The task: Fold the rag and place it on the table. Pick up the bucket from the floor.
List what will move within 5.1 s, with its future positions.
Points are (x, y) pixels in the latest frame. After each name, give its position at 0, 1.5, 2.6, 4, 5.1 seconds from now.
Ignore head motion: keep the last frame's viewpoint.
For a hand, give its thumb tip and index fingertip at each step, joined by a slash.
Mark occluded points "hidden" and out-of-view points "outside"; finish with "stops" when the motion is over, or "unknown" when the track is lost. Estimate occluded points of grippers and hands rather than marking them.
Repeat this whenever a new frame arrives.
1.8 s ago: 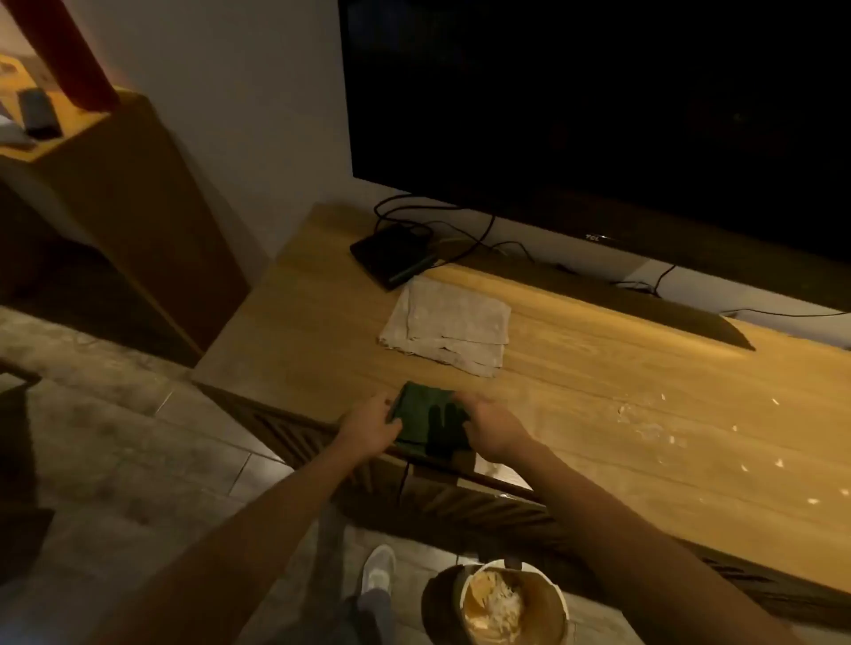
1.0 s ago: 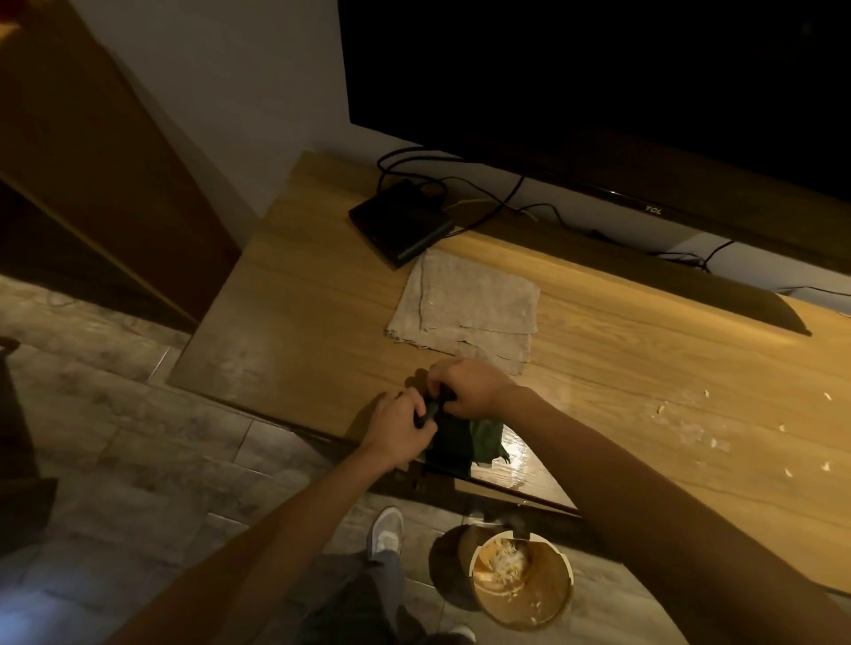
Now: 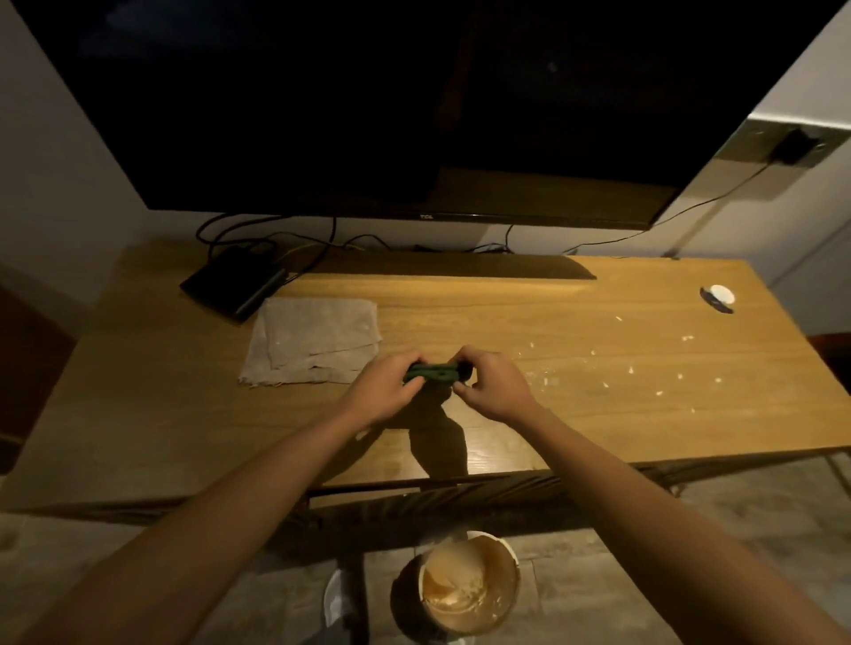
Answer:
dark green rag: (437, 372) (442, 429) (482, 440) (514, 451) (514, 451)
white bucket with scraps inside: (468, 582) (468, 582) (468, 582) (468, 582) (474, 600)
left hand: (423, 381)/(436, 368) (443, 440)/(440, 406) (476, 443)/(460, 429) outside (481, 639)/(472, 638)
right hand: (454, 386)/(452, 369) (452, 434)/(454, 402) (501, 449)/(516, 437) (543, 644)/(550, 630) (510, 622)/(510, 597)

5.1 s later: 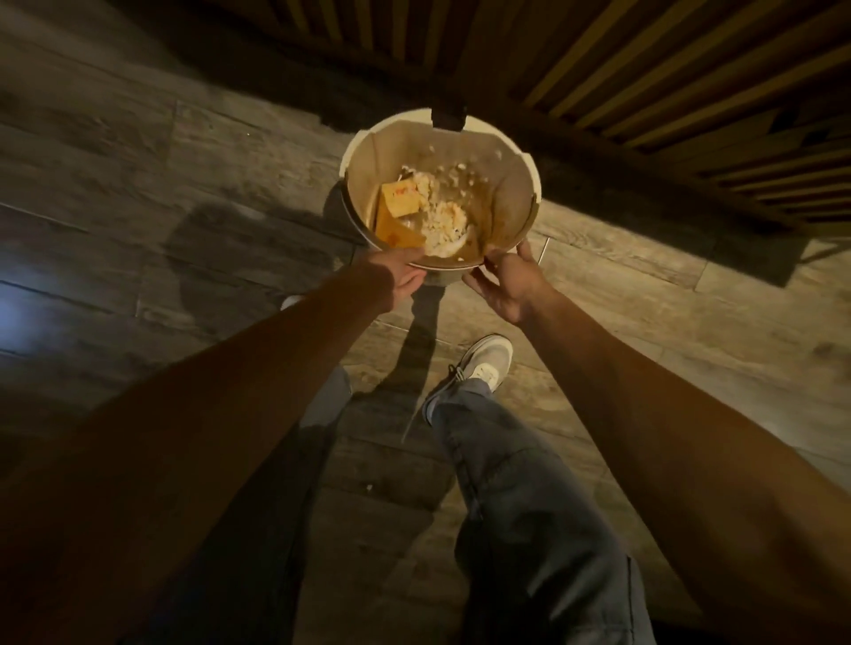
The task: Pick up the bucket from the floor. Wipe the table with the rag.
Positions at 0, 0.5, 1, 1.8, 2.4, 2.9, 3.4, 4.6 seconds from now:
white bucket with scraps inside: (440, 193) (474, 258) outside hidden hidden hidden hidden hidden
left hand: (428, 252)/(416, 251) (421, 322)/(417, 315) (635, 415)/(506, 395) unknown
right hand: (486, 255)/(504, 230) (519, 343)/(562, 315) (828, 509)/outside unknown

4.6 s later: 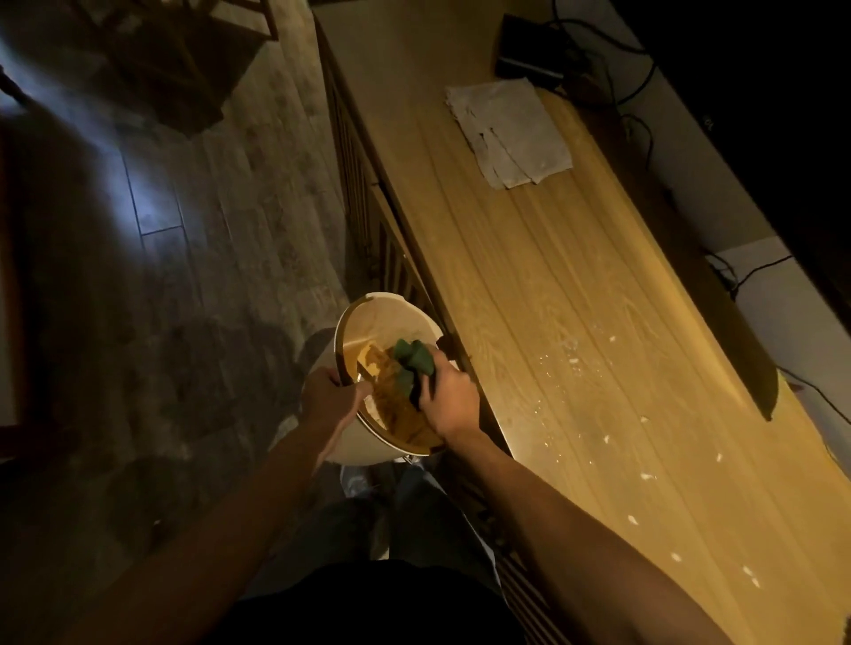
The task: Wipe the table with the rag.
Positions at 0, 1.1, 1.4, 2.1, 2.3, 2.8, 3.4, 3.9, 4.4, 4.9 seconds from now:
dark green rag: (412, 363) (728, 286) (698, 301) (530, 357) (440, 393) (478, 390) (729, 319) (720, 341) (581, 380) (442, 479)
white bucket with scraps inside: (387, 378) (425, 414) (421, 417) (419, 424) (412, 430) (415, 444) (426, 448) (431, 448) (435, 457) (425, 483)
left hand: (373, 386)/(357, 383) (400, 410)/(374, 431) (391, 424)/(373, 436) (383, 431)/(374, 434) (383, 435)/(372, 438) (383, 446)/(371, 445) (397, 448)/(370, 455) (394, 460)/(394, 466) (404, 457)/(389, 474) (398, 483)/(383, 490)
right hand: (424, 374)/(428, 342) (730, 307)/(728, 310) (710, 326)/(713, 315) (543, 388)/(539, 350) (456, 422)/(443, 384) (481, 398)/(484, 375) (729, 341)/(740, 317) (733, 364)/(736, 346) (575, 419)/(591, 369) (459, 499)/(451, 449)

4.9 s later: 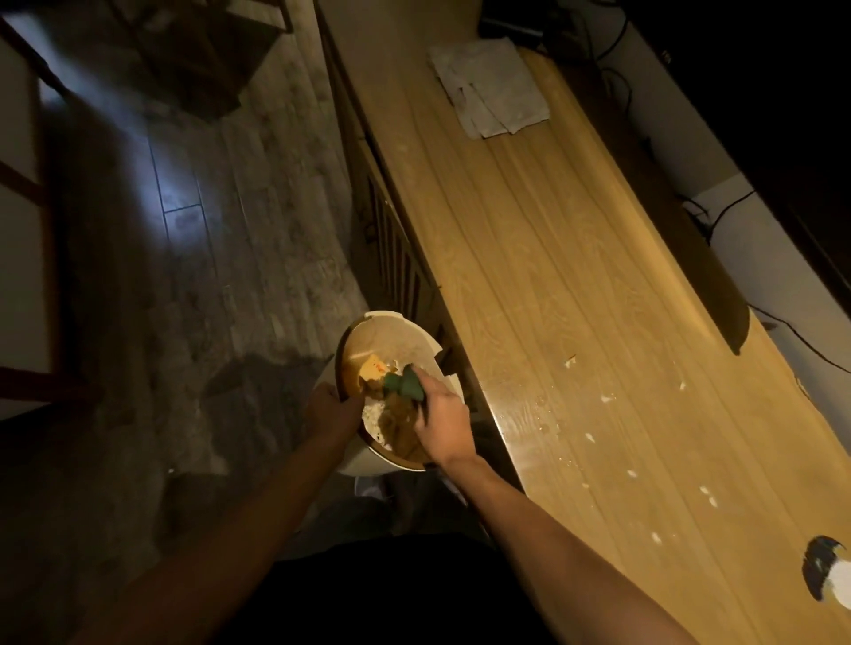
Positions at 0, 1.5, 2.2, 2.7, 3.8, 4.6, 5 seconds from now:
dark green rag: (404, 387) (630, 268) (418, 384) (734, 359) (493, 390) (542, 446) (785, 406)
white bucket with scraps inside: (391, 394) (411, 382) (403, 398) (422, 424) (428, 438) (425, 473) (434, 480)
left hand: (366, 392)/(352, 397) (374, 387)/(363, 400) (377, 394)/(359, 409) (397, 424)/(374, 428) (392, 442)/(379, 460) (386, 477)/(373, 477) (394, 483)/(384, 497)
right hand: (420, 407)/(415, 362) (630, 278)/(640, 256) (425, 398)/(424, 372) (725, 370)/(736, 356) (495, 409)/(496, 370) (548, 448)/(546, 431) (777, 419)/(794, 402)

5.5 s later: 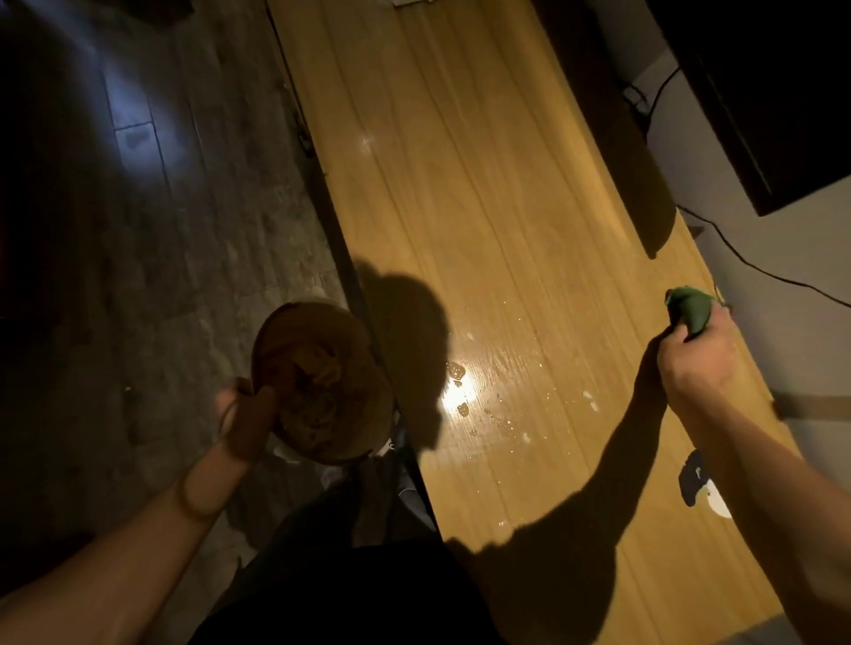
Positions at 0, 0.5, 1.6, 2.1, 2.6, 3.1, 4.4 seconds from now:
dark green rag: (690, 309) (472, 308) (699, 351) (662, 366) (449, 392) (349, 469) (733, 404)
white bucket with scraps inside: (323, 383) (320, 391) (340, 438) (341, 444) (338, 449) (330, 457) (356, 493)
left hand: (271, 397)/(257, 403) (273, 398)/(257, 412) (300, 432)/(285, 453) (291, 457)/(285, 464) (296, 451)/(285, 454) (279, 461)/(272, 464) (305, 500)/(295, 514)
right hand: (680, 328)/(706, 303) (469, 336)/(484, 291) (696, 371)/(717, 349) (652, 388)/(683, 362) (448, 421)/(463, 378) (357, 485)/(358, 447) (735, 427)/(749, 394)

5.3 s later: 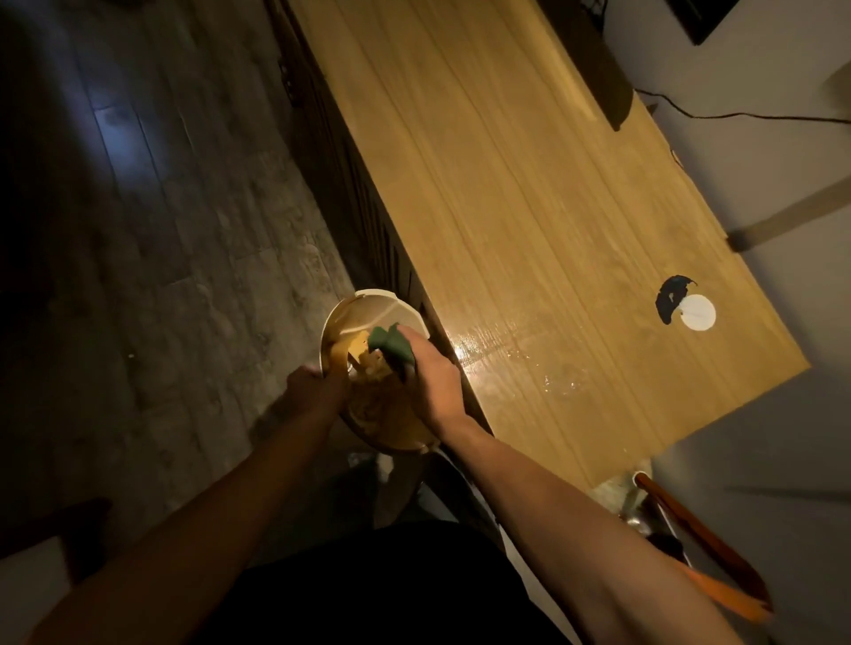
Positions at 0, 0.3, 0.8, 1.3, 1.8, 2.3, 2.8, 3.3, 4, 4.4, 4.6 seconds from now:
dark green rag: (392, 347) (457, 342) (759, 278) (705, 249) (599, 295) (423, 380) (506, 399) (769, 348) (642, 345) (451, 415) (413, 440)
white bucket with scraps inside: (383, 371) (388, 380) (392, 386) (395, 395) (400, 401) (398, 407) (391, 432) (411, 442) (424, 458) (424, 467) (419, 469)
left hand: (343, 364)/(333, 382) (344, 385)/(334, 391) (357, 401)/(344, 404) (350, 418)/(354, 422) (370, 401)/(354, 422) (359, 408)/(347, 420) (349, 430)/(337, 441) (363, 454)/(358, 455) (378, 471)/(370, 474) (372, 473)/(374, 486) (363, 474)/(364, 488)
right hand: (401, 356)/(395, 326) (469, 353)/(470, 318) (762, 300)/(774, 271) (715, 266)/(715, 235) (616, 318)/(605, 277) (438, 405)/(432, 363) (513, 408)/(518, 378) (780, 368)/(792, 346) (642, 368)/(659, 332) (458, 437)/(462, 393) (426, 453)/(423, 420)

